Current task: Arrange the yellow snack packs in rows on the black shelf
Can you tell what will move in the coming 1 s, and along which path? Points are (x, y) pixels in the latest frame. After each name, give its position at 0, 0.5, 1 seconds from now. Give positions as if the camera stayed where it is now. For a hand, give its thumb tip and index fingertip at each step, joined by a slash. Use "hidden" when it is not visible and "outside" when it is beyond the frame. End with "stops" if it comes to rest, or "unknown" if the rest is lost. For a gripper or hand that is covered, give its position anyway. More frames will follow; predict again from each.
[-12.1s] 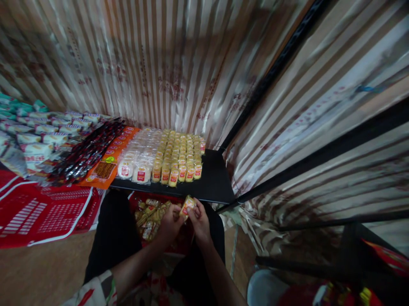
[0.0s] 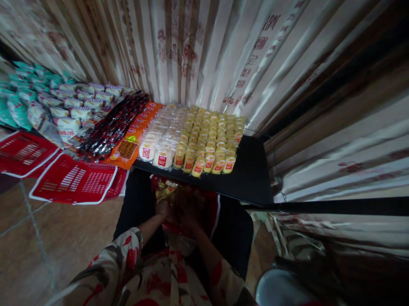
right hand: (178, 212)/(173, 206) (183, 209)/(179, 201) (196, 226)/(200, 206)

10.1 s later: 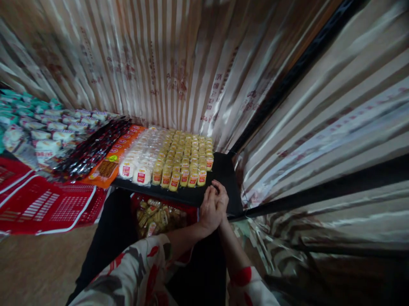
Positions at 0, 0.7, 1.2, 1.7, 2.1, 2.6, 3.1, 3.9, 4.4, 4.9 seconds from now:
yellow snack pack with red label: hidden hidden hidden hidden (161, 228) (175, 234) (190, 225) (219, 187) (212, 170) (210, 168)
left hand: (222, 202)/(219, 189) (167, 226)/(170, 224) (158, 232)/(157, 231) (159, 232)/(156, 231) (158, 226)/(160, 225) unknown
right hand: (213, 190)/(211, 183) (171, 228)/(165, 226) (165, 234)/(159, 228) (166, 233)/(160, 228) (175, 234)/(169, 223) (184, 241)/(181, 229) (198, 229)/(197, 223) (219, 192)/(220, 186) (212, 175)/(213, 170) (211, 172)/(211, 167)

